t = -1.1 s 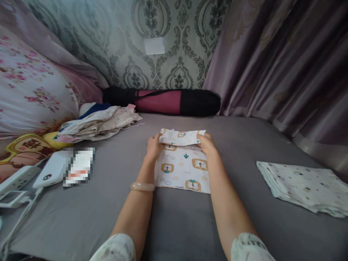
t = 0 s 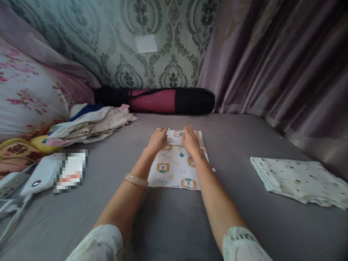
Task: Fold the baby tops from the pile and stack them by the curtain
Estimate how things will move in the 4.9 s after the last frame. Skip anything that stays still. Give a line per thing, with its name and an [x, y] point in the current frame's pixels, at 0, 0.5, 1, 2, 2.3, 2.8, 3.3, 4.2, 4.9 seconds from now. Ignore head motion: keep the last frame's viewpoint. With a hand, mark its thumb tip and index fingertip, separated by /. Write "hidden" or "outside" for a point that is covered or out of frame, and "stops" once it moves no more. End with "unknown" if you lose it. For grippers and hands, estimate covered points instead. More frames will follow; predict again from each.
left hand: [164, 137]/[166, 131] [171, 139]/[168, 133] [170, 137]/[165, 132] [153, 147]/[148, 150] [154, 149]/[153, 149] [153, 144]/[151, 146] [147, 146]/[148, 143] [175, 138]/[174, 132] [172, 138]/[168, 131]
right hand: [185, 134]/[184, 128] [176, 140]/[176, 134] [189, 138]/[192, 133] [191, 138]/[195, 133] [191, 139]/[194, 133] [192, 138]/[194, 134] [191, 138]/[194, 133] [178, 139]/[176, 133] [181, 136]/[183, 130]

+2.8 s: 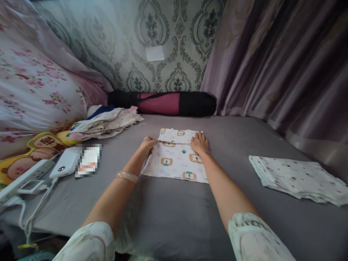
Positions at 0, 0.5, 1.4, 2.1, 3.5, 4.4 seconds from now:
left hand: [158, 141]/[156, 143] [153, 143]/[154, 140] [178, 137]/[177, 131] [175, 136]/[172, 131] [157, 162]/[158, 152] [149, 176]/[152, 177]
right hand: [193, 138]/[196, 133] [193, 137]/[196, 133] [181, 138]/[179, 132] [184, 135]/[186, 130] [194, 171]/[190, 159] [211, 186]/[204, 184]

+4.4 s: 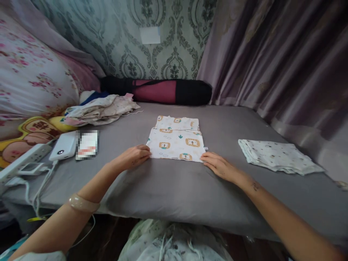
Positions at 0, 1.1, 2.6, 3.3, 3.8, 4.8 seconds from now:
white lion-print baby top: [177, 139] [177, 133] [178, 127] stops
left hand: [149, 156]/[152, 158] [153, 132]/[153, 134] [159, 117]/[158, 118] [156, 125]/[154, 123] [164, 123]/[163, 122] [175, 132]/[170, 122]
right hand: [205, 163]/[199, 163] [205, 140]/[203, 140] [200, 120]/[200, 121] [199, 127]/[201, 127] [196, 123]/[195, 122] [187, 126]/[188, 122]

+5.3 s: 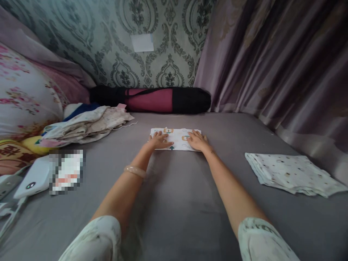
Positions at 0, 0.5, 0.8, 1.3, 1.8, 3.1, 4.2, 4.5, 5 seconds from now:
left hand: [172, 143]/[168, 135] [172, 134]/[172, 129] [173, 135]/[173, 130] [173, 135]/[172, 130] [173, 136]/[171, 130] [167, 135]/[163, 130] [161, 132]/[157, 129] [161, 135]/[159, 131] [155, 131]/[155, 129]
right hand: [188, 138]/[188, 133] [177, 136]/[177, 130] [175, 136]/[174, 130] [176, 136]/[175, 129] [178, 136]/[178, 130] [186, 135]/[190, 130] [188, 133]/[192, 129] [184, 135]/[188, 130] [180, 133]/[183, 128]

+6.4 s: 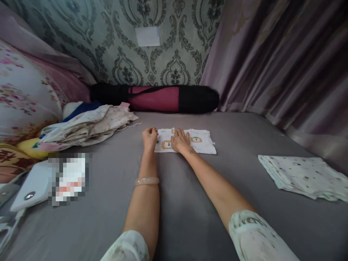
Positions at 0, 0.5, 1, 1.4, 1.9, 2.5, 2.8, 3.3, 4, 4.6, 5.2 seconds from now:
left hand: [154, 129]/[157, 129] [152, 129]/[156, 128] [149, 128]/[152, 128] [152, 127]/[155, 127] [172, 134]/[174, 129] [179, 137]/[177, 131] [181, 138]/[177, 132] [175, 135]/[171, 129] [168, 132]/[170, 132] [165, 132]/[167, 130] [165, 131]/[165, 128]

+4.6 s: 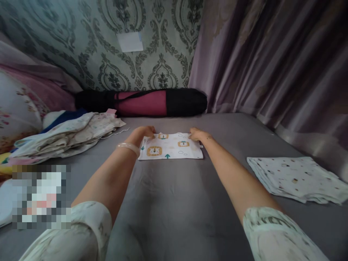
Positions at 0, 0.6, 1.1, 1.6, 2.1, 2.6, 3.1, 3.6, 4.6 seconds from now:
white lion-print baby top: [171, 146] [171, 146] [174, 173] [175, 149] [173, 163] stops
left hand: [152, 137]/[156, 134] [147, 137]/[148, 134] [137, 148]/[140, 147] [142, 146]/[147, 143] [138, 178]/[151, 173] [159, 163]/[160, 159] [172, 159]/[171, 150] [164, 157]/[158, 150] [168, 159]/[162, 149]
right hand: [190, 138]/[189, 134] [195, 140]/[192, 138] [212, 155]/[205, 150] [206, 147]/[198, 142] [208, 173]/[196, 169] [192, 162]/[185, 157] [175, 159]/[173, 150] [188, 155]/[189, 147] [185, 155]/[187, 146]

